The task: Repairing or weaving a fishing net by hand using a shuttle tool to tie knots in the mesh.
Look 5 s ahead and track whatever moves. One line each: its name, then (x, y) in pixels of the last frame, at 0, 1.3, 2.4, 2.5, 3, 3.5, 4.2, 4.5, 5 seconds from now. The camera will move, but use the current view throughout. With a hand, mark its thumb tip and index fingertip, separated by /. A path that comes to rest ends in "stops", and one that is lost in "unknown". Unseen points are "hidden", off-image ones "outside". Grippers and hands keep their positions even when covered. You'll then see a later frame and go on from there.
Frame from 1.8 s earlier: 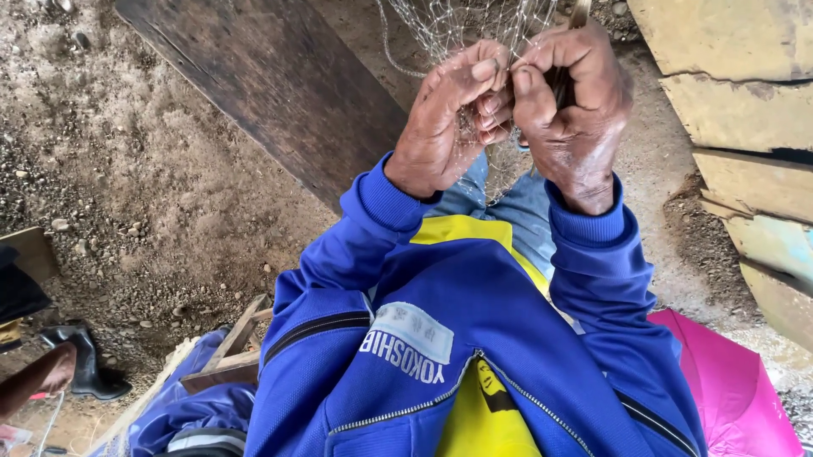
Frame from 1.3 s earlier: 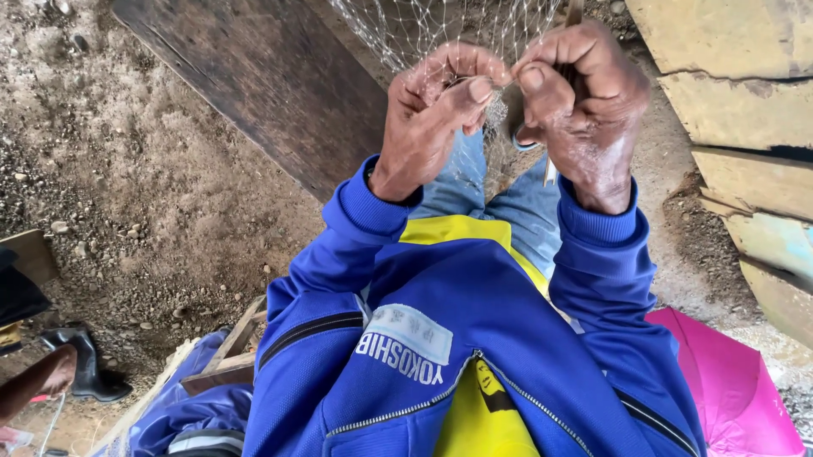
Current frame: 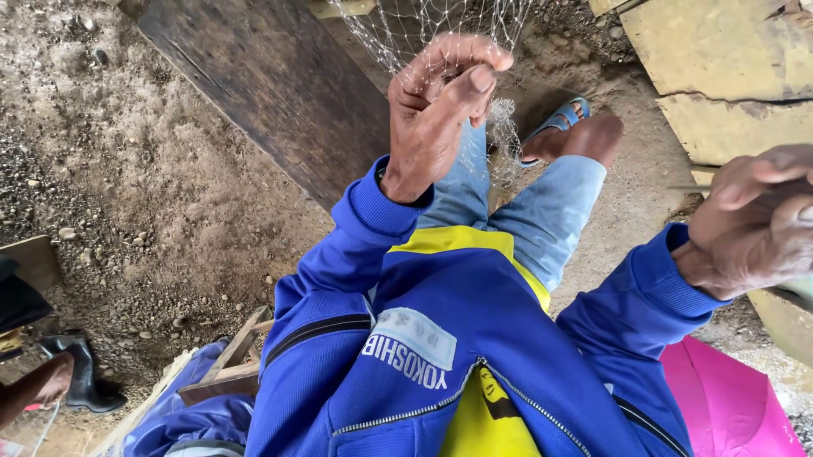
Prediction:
wooden netting shuttle: (724, 188) (529, 166) (535, 169) (535, 169) (534, 166) (533, 164) (533, 168) (531, 168) (531, 162)
left hand: (483, 74)/(497, 61) (490, 74)/(499, 70) (497, 71)/(507, 71) stops
right hand: (806, 207)/(804, 172) (521, 139)/(509, 121) (524, 122)/(506, 111) (522, 120)/(506, 111) (524, 117)/(508, 108) (520, 118)/(505, 110) (523, 121)/(504, 109) (522, 119)/(505, 109) (524, 114)/(503, 109)

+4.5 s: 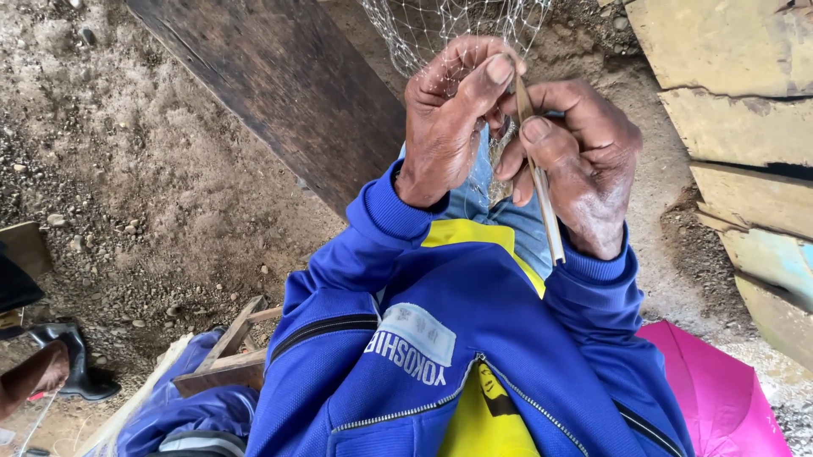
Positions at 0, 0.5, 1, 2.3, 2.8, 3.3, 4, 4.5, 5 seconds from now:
wooden netting shuttle: (537, 169) (537, 163) (534, 165) (533, 163) (532, 164) (530, 163) (565, 129) (592, 87) (597, 91)
left hand: (501, 63)/(511, 64) (500, 63)/(510, 61) (504, 65)/(512, 64) (497, 61)/(509, 65) (496, 63)/(509, 67) (495, 64)/(507, 66) (504, 77)/(510, 71) (505, 75)/(506, 69) (512, 79)/(515, 76)
right hand: (530, 118)/(511, 106) (531, 113)/(509, 107) (529, 113)/(511, 105) (524, 114)/(506, 107) (523, 112)/(505, 106) (521, 114)/(505, 108) (566, 95)/(548, 87) (542, 52)/(527, 67) (553, 60)/(541, 75)

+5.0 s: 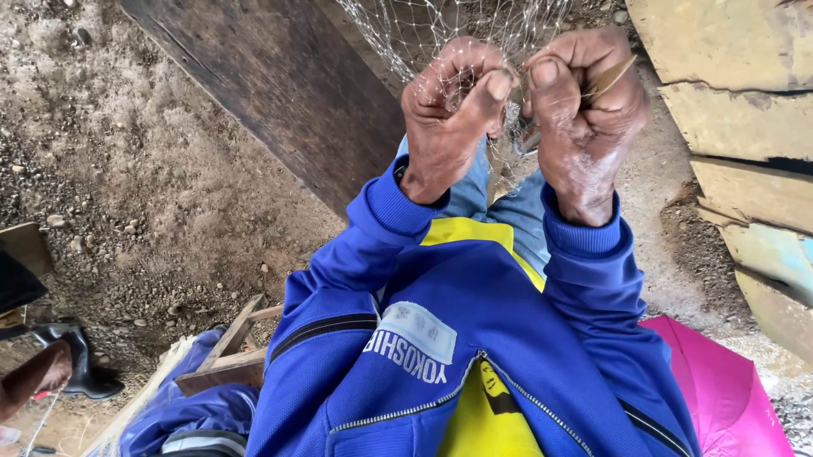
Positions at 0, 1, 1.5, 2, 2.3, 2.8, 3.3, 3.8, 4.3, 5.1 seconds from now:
clear nylon fishing net: (455, 24) (435, 27) (442, 32) (448, 24) (457, 14) outside (464, 2) (460, 7) (451, 13) (451, 16)
wooden netting shuttle: (591, 94) (670, 109) (699, 94) (610, 130) (593, 100) (568, 149) (546, 161) stops
left hand: (505, 83)/(508, 79) (481, 78)/(490, 80) (492, 86)/(500, 87) (503, 84)/(509, 73) (514, 80)/(519, 69) (529, 54)/(530, 60) (510, 44)/(511, 58) (509, 43)/(509, 53) (507, 40)/(508, 54) (508, 42)/(507, 61)
right hand: (546, 64)/(534, 78) (664, 71)/(635, 76) (719, 42)/(681, 57) (603, 88)/(596, 63) (581, 111)/(570, 53) (571, 116)/(550, 92) (535, 105)/(519, 87) (535, 96)/(516, 90) (531, 97)/(514, 84) (530, 99)/(513, 82)

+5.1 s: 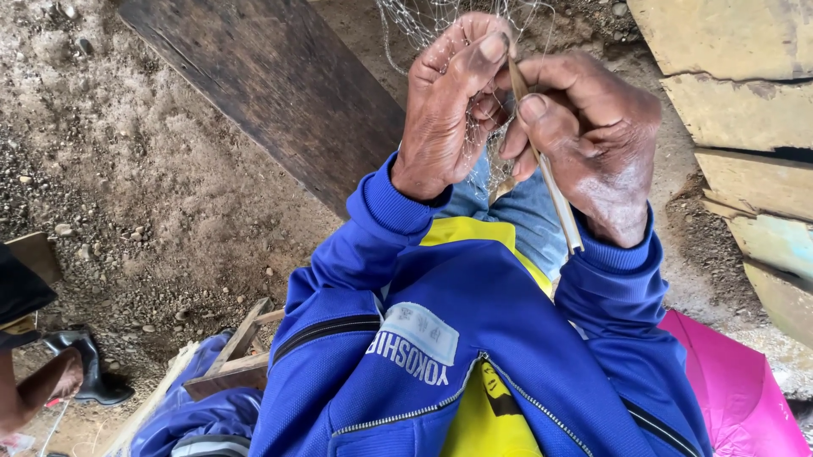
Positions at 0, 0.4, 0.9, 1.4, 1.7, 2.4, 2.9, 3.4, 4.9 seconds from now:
clear nylon fishing net: (442, 15) (439, 18) (440, 16) (436, 20) (446, 18) (444, 10) (454, 5) outside outside
wooden netting shuttle: (542, 155) (540, 156) (541, 153) (538, 158) (567, 118) (579, 83) (590, 76) (581, 59) (521, 149)
left hand: (499, 40)/(499, 59) (497, 41)/(497, 61) (496, 42)/(493, 64) (496, 42)/(490, 66) (500, 53)/(499, 53) (494, 60)/(506, 48) (505, 53)/(504, 60) (484, 49)/(482, 51) (444, 35)/(453, 44)
right hand: (524, 96)/(506, 80) (522, 94)/(504, 85) (520, 93)/(502, 82) (519, 98)/(502, 85) (566, 64)/(547, 55) (535, 17)/(527, 38) (540, 16)/(526, 40) (543, 19)/(523, 16) (480, 79)/(470, 84)

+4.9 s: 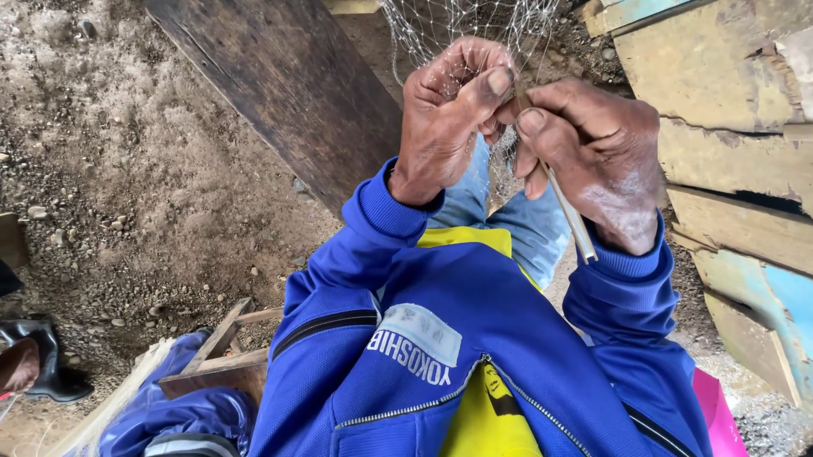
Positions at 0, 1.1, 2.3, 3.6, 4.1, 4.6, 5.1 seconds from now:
wooden netting shuttle: (551, 174) (549, 168) (551, 161) (553, 161) (552, 159) (553, 158) (590, 157)
left hand: (504, 75)/(504, 81) (508, 68)/(509, 73) (510, 64)/(511, 69) (514, 63)/(515, 70) (512, 64)/(512, 71) stops
right hand: (523, 113)/(511, 115) (526, 102)/(511, 110) (528, 95)/(514, 104) (533, 95)/(515, 107) (529, 96)/(514, 110) (526, 95)/(515, 111) (580, 99)/(591, 67)

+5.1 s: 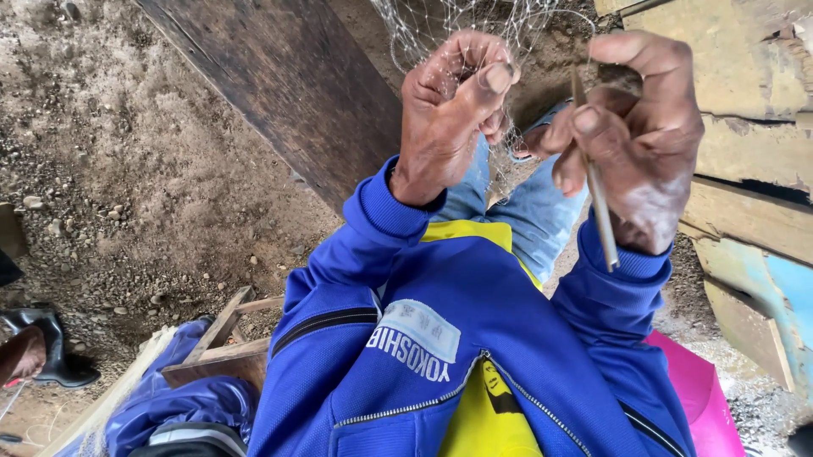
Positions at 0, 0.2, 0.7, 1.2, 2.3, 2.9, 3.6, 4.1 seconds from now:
clear nylon fishing net: (464, 19) (467, 21) (500, 32) (495, 36) (491, 39) stops
wooden netting shuttle: (593, 168) (656, 121) (700, 160) (676, 170) (672, 155) (669, 157) (667, 151) (665, 149)
left hand: (507, 74)/(507, 72) (505, 81)/(505, 82) (527, 90)/(520, 98) (525, 92)/(526, 97) (521, 97)/(517, 104) stops
right hand: (585, 106)/(598, 72) (678, 107)/(633, 90) (631, 148)/(612, 112) (581, 128)/(590, 115) (581, 121)/(589, 106) stops

